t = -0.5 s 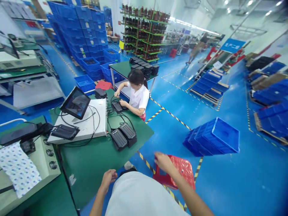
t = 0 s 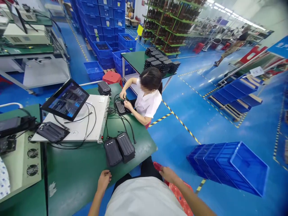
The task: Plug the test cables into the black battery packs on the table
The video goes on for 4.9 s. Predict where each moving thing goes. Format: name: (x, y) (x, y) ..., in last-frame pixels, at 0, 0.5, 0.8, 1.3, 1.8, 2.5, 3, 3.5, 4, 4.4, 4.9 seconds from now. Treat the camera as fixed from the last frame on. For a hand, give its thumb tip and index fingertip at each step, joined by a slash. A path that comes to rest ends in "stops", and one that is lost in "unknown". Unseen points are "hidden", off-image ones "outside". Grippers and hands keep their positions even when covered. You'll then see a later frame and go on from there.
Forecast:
bunch of black test cables: (128, 126) (128, 126) (128, 126) (128, 126) (128, 126) (128, 126) (128, 126) (128, 126) (128, 126) (134, 128) (133, 127)
left hand: (110, 172)/(109, 171) (124, 178)/(122, 179) (118, 178)/(113, 180) (111, 165)/(105, 165) (114, 157)/(112, 151) (112, 152)/(108, 145) (111, 152)/(108, 145) (117, 160)/(117, 151) (117, 164)/(115, 157) (116, 160)/(113, 153) (116, 156)/(114, 149)
right hand: (161, 171)/(159, 174) (146, 145)/(145, 146) (146, 147)/(145, 146) (142, 142)/(148, 152) (142, 143)/(148, 153) (132, 145)/(132, 146) (138, 151)/(136, 152) (137, 134)/(134, 131) (143, 133)/(139, 136) (138, 135)/(137, 135) (134, 138)/(135, 135)

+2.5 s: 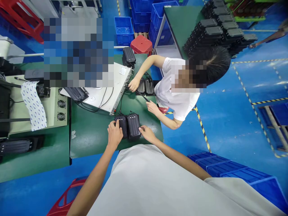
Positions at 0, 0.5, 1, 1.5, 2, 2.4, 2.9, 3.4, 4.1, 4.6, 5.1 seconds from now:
black ribbed battery pack: (121, 125) (121, 125) (121, 125) (121, 125) (121, 125) (121, 125) (121, 125) (121, 128) (120, 133) (117, 133) (120, 133)
bunch of black test cables: (145, 98) (145, 98) (145, 98) (145, 98) (145, 119) (143, 122) (143, 121) (137, 114) (115, 119) (122, 121) (137, 120)
left hand: (120, 128)/(118, 120) (119, 128)/(118, 120) (122, 137)/(124, 128) (121, 139)/(121, 132) (121, 136)/(121, 129) (122, 132)/(122, 125) (123, 127)/(123, 119) (122, 124)/(120, 119) (120, 130)/(117, 123) (129, 133)/(130, 132) (120, 137)/(120, 132)
right hand: (140, 128)/(139, 129) (144, 136)/(141, 135) (148, 121)/(146, 117) (154, 121)/(149, 122) (149, 121)/(148, 120) (144, 123)/(145, 120) (140, 120)/(141, 121) (141, 118)/(141, 119) (138, 125)/(141, 125) (136, 119)/(137, 119) (136, 116)/(138, 119)

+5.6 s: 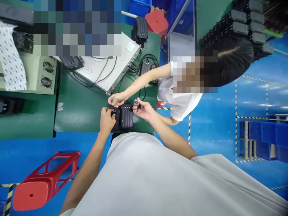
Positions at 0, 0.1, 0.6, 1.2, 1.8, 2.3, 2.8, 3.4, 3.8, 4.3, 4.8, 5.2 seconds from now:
bunch of black test cables: (142, 95) (142, 93) (142, 87) (140, 88) (137, 93) (143, 94) (142, 95) (145, 94) (139, 93) (137, 92) (135, 91) (133, 91)
left hand: (114, 114)/(115, 110) (115, 114)/(115, 111) (116, 114)/(117, 110) (116, 116)/(117, 115) (115, 119)/(116, 123) stops
right hand: (136, 97)/(138, 102) (137, 96)/(138, 100) (137, 91)/(138, 96) (135, 92)/(136, 96) (125, 105)/(126, 106) (134, 109)/(136, 109) (140, 106)/(138, 107) (140, 107)/(146, 109) (137, 106)/(135, 104) (129, 105)/(128, 105) (125, 105)/(126, 104) (123, 107)/(124, 107)

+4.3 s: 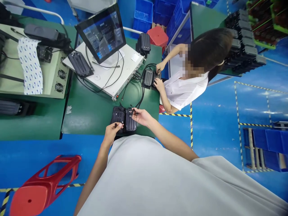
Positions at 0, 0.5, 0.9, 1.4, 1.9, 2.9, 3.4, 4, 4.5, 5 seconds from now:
right hand: (133, 108)/(133, 108) (129, 108)/(131, 108) (127, 110)/(128, 111) (125, 115)/(129, 115) (128, 112)/(128, 112) (125, 113)/(126, 113) stops

